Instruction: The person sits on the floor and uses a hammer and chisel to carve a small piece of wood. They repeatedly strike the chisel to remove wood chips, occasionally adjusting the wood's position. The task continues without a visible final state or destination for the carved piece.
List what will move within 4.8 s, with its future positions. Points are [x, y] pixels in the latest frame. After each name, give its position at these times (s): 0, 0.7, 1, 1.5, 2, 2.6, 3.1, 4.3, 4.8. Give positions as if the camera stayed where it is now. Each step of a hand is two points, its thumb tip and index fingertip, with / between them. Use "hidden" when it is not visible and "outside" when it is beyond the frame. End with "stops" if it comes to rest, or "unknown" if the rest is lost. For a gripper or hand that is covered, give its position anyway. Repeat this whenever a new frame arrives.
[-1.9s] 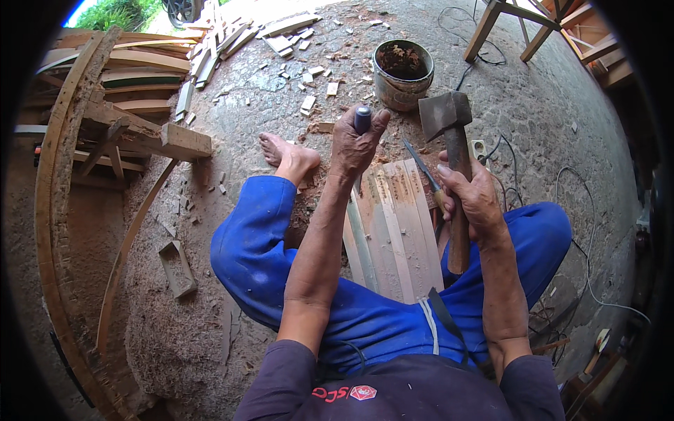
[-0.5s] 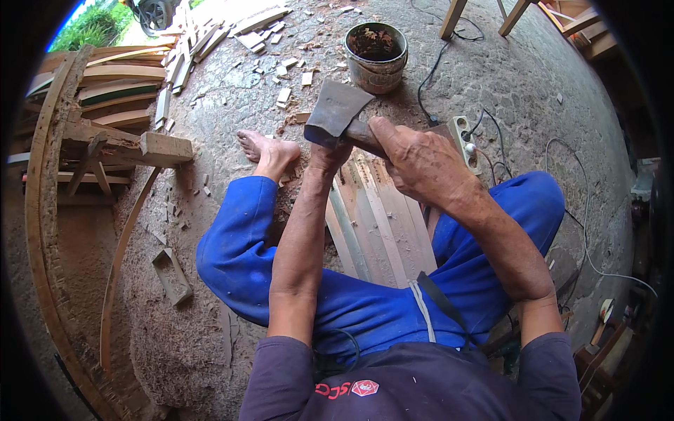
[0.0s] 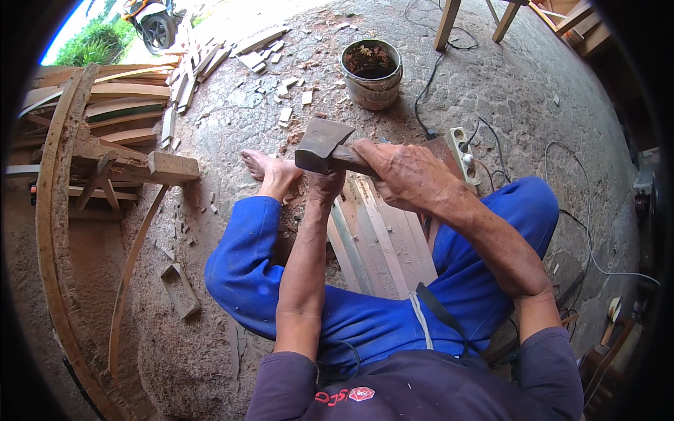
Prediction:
hatchet with wooden handle: [343, 157] [370, 139] [390, 132] [381, 122] [354, 158] [447, 151] [440, 155] [321, 150] [351, 139]
chisel with dark blue handle: hidden [313, 149] [329, 148] [331, 162] [316, 147] [294, 126] [307, 156] hidden [306, 159]
left hand: [345, 152]/[342, 149] [338, 136]/[330, 157] [348, 134]/[340, 155] [349, 150]/[343, 163] [352, 167]/[350, 161] [313, 118]/[302, 121] [318, 135]/[321, 158] [330, 145]/[325, 140] [321, 141]/[322, 158]
right hand: [377, 174]/[362, 148] [383, 169]/[379, 139] [390, 162]/[389, 130] [380, 160]/[371, 117] [378, 181]/[362, 151] [429, 177]/[430, 155] [424, 177]/[425, 159] [363, 158]/[339, 135] [376, 162]/[356, 130]

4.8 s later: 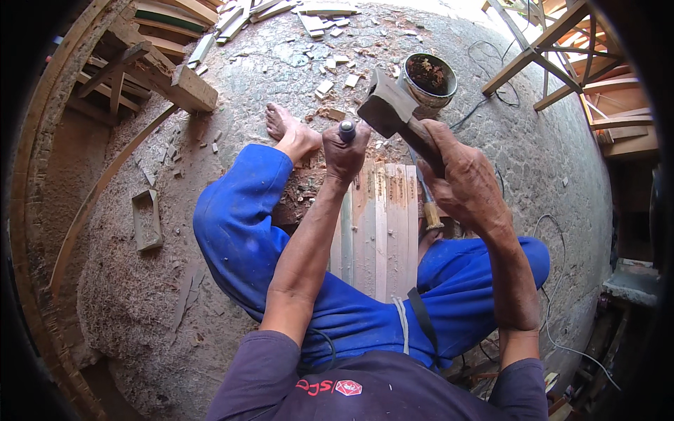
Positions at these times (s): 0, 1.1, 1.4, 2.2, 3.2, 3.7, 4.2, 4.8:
hatchet with wooden handle: [415, 134] [417, 157] [412, 156] [392, 145] [435, 172] [417, 163] [447, 150] [386, 149]
chisel with dark blue handle: [347, 133] [349, 130] [356, 133] hidden [347, 138] [363, 148] [342, 139] [359, 168]
left hand: [369, 123]/[362, 139] [368, 123]/[359, 139] [376, 128]/[366, 139] [384, 138]/[382, 136] [370, 127]/[360, 147] [383, 142]/[370, 158] [365, 133]/[358, 149] [375, 144]/[372, 147]
right hand: [428, 165]/[423, 128] [416, 183]/[421, 145] [413, 182]/[416, 147] [417, 168]/[410, 141] [422, 193]/[427, 167] [413, 190]/[417, 156] [432, 175]/[441, 136] [412, 169]/[407, 147]

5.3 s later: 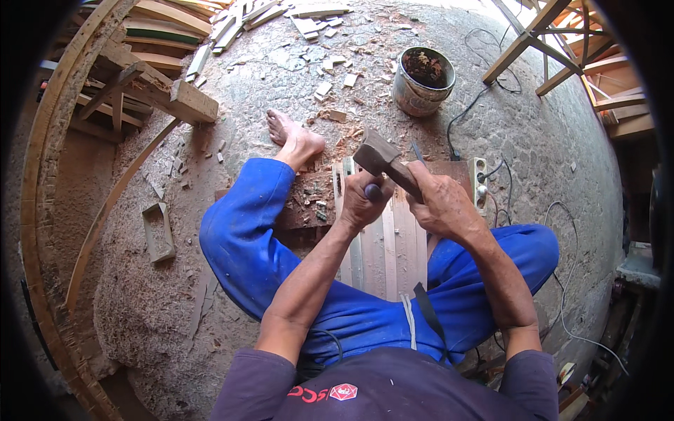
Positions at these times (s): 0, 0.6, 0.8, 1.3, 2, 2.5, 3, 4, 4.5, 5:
hatchet with wooden handle: [398, 174] [417, 172] [402, 164] [394, 177] [418, 181] [373, 154] [447, 173] [422, 179] [463, 110] [400, 164]
chisel with dark blue handle: [373, 193] [340, 149] [366, 156] [360, 150] [352, 144] [365, 131] [381, 117] [359, 127] [355, 146] [345, 132]
left hand: [391, 182]/[377, 188] [360, 139]/[353, 158] [382, 148]/[374, 162] [380, 159]/[379, 164] [371, 134]/[362, 152] [370, 147]/[366, 143] [398, 126]/[391, 113] [382, 118]/[367, 135] [377, 136]/[365, 150] [369, 138]/[369, 142]
right hand: [413, 194]/[408, 170] [413, 194]/[414, 165] [405, 189]/[404, 156] [419, 201]/[415, 184] [413, 205]/[415, 174] [406, 176]/[396, 150] [437, 199]/[443, 168] [414, 206]/[419, 176] [428, 146]/[453, 93] [406, 193]/[408, 163]

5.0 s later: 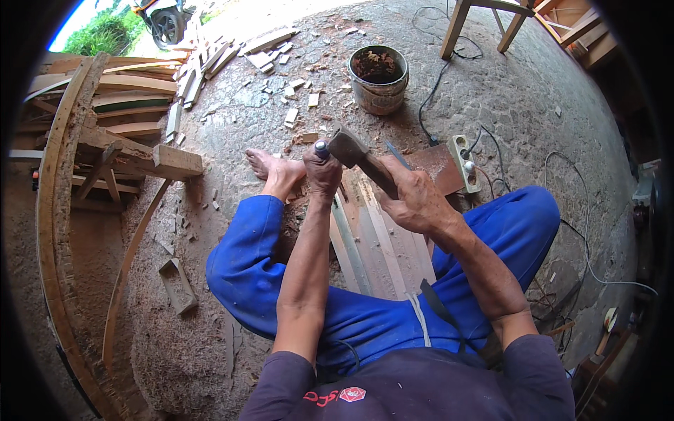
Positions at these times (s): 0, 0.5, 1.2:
hatchet with wooden handle: [372, 168] [377, 168] [357, 155]
chisel with dark blue handle: [321, 151] [338, 164] [341, 178]
left hand: [345, 150]/[345, 155] [352, 154]/[351, 154] [356, 166]/[353, 170]

